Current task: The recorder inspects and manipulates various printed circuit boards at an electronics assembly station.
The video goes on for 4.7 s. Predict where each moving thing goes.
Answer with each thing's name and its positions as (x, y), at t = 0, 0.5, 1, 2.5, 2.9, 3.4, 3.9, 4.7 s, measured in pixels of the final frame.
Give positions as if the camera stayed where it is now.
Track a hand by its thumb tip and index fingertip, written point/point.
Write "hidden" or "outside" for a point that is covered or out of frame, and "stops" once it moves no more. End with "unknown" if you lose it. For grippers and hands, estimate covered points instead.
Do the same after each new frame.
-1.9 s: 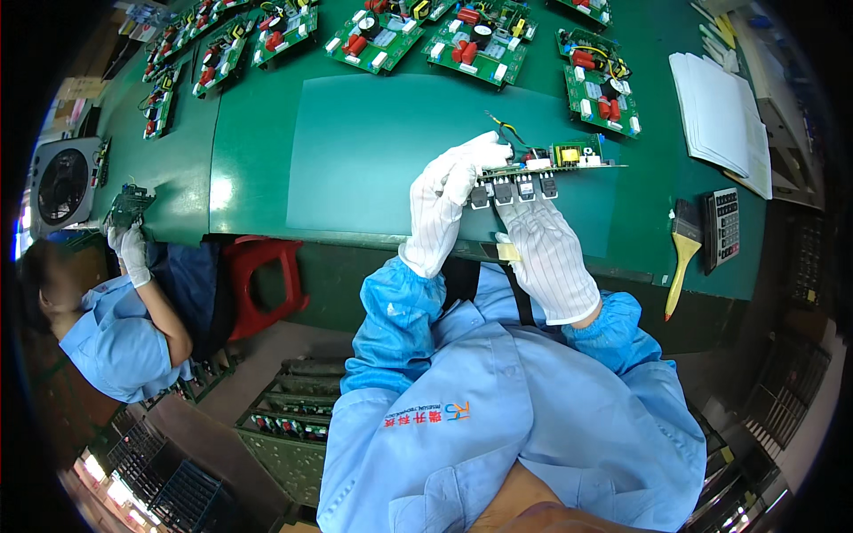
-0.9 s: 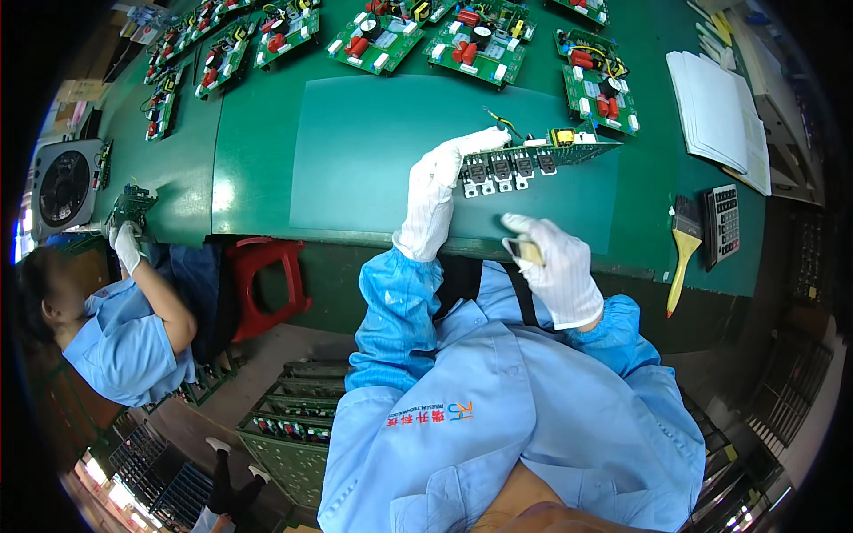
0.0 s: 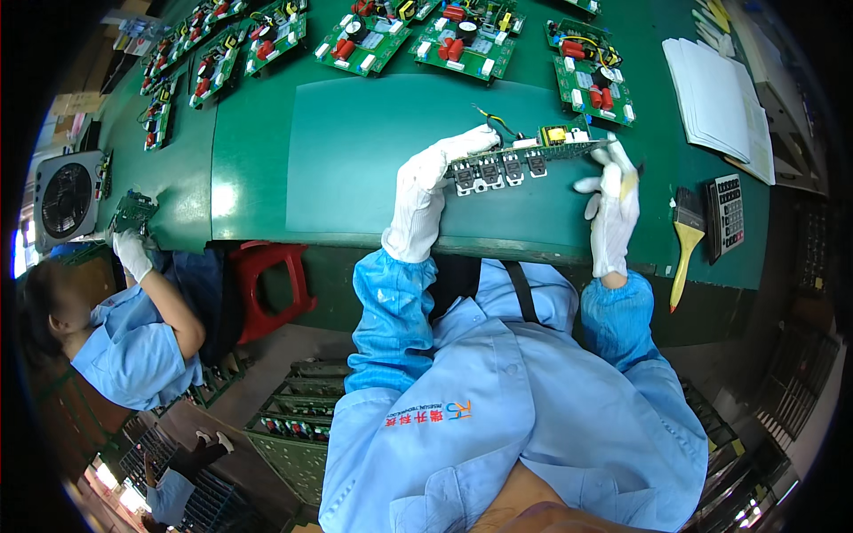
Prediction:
small blade with tape-wrapped handle: (630, 181) (619, 155) (623, 156) (627, 155) (626, 155) (623, 156) (627, 158) (502, 174)
left hand: (440, 149)/(484, 139) (431, 146)/(453, 132) (428, 148)/(452, 135) (422, 135)/(464, 125) (423, 136)/(464, 126) (418, 140)/(451, 127) (432, 136)/(469, 129) (440, 142)/(469, 133)
right hand: (615, 165)/(606, 149) (603, 151)/(586, 145) (608, 155)/(589, 151) (611, 156)/(598, 153) (611, 159)/(596, 155) (607, 163)/(596, 152) (610, 152)/(605, 138) (504, 183)/(501, 162)

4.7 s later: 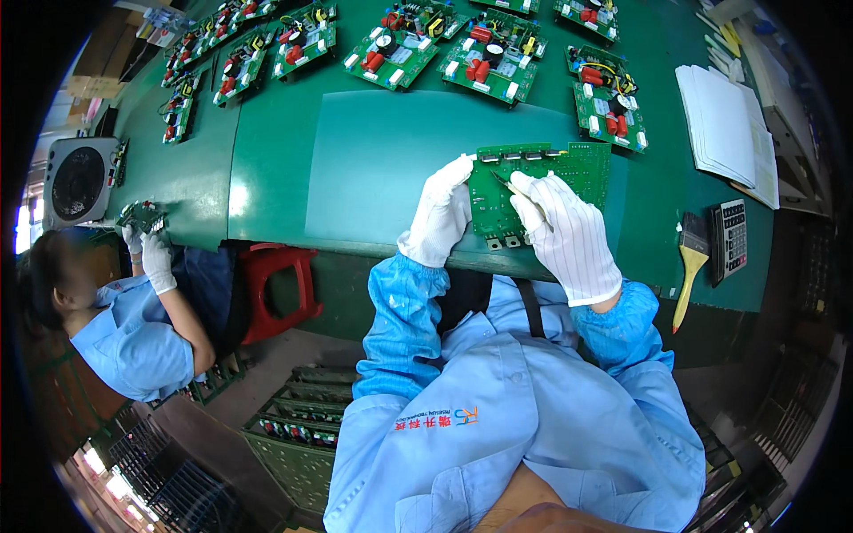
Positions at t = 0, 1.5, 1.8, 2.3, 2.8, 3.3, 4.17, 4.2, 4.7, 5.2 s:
small blade with tape-wrapped handle: (521, 195) (517, 186) (515, 189) (514, 185) (666, 172) (618, 164) stops
left hand: (464, 160)/(491, 154) (464, 161)/(490, 153) (462, 163)/(490, 155) (463, 160)/(487, 155) (446, 149)/(480, 146) (440, 148)/(469, 141) stops
right hand: (523, 204)/(522, 183) (515, 191)/(519, 180) (516, 195)/(520, 184) (512, 197)/(517, 183) (649, 155)/(638, 147) (607, 169)/(590, 161) stops

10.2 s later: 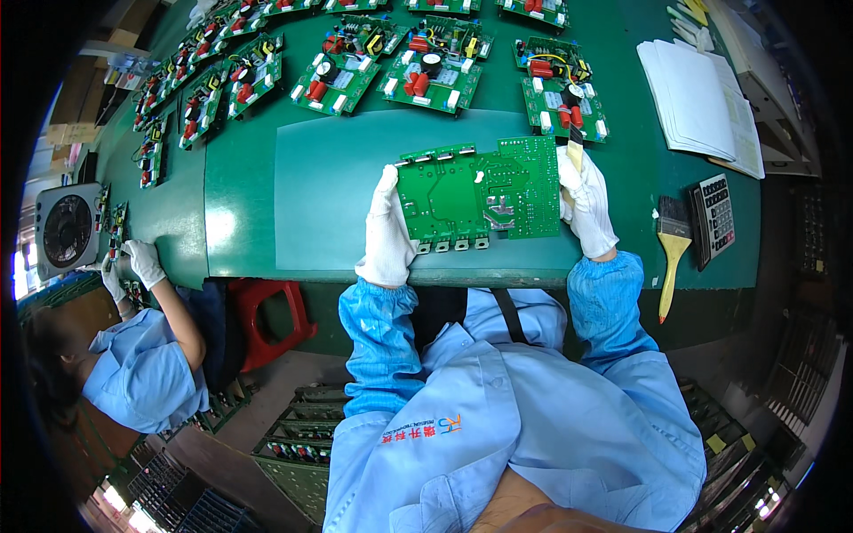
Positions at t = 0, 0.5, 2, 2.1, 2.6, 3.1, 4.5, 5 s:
green circuit board: (478, 193) (479, 193) (482, 206) (478, 211) (560, 208) (495, 185) (491, 192) (490, 191)
small blade with tape-wrapped handle: (574, 155) (574, 154) (594, 193) (585, 208) (644, 236) (589, 146) stops
left hand: (385, 166)/(424, 158) (387, 170)/(423, 158) (411, 182)/(436, 170) (416, 190)/(437, 181) (514, 265)/(547, 219) (400, 187)/(435, 164) (407, 191)/(438, 170) (405, 194)/(436, 173)
right hand: (563, 158)/(550, 153) (562, 160)/(549, 151) (569, 183)/(578, 173) (566, 194)/(560, 172) (609, 218)/(615, 198) (571, 153)/(553, 146) (560, 150)/(542, 147) (565, 152)/(546, 150)

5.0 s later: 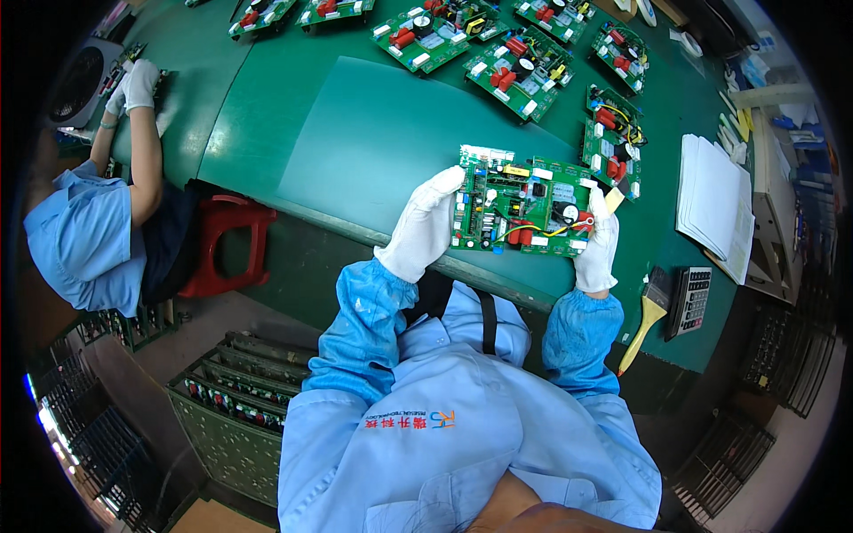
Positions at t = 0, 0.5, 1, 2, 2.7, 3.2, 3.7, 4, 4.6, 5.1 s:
left hand: (453, 171)/(485, 165) (455, 164)/(489, 160) (453, 166)/(487, 164) (451, 163)/(483, 161) (448, 166)/(483, 167) (448, 168)/(483, 166) (443, 165)/(475, 161) (444, 166)/(475, 163) (437, 164)/(468, 158) (434, 162)/(467, 158)

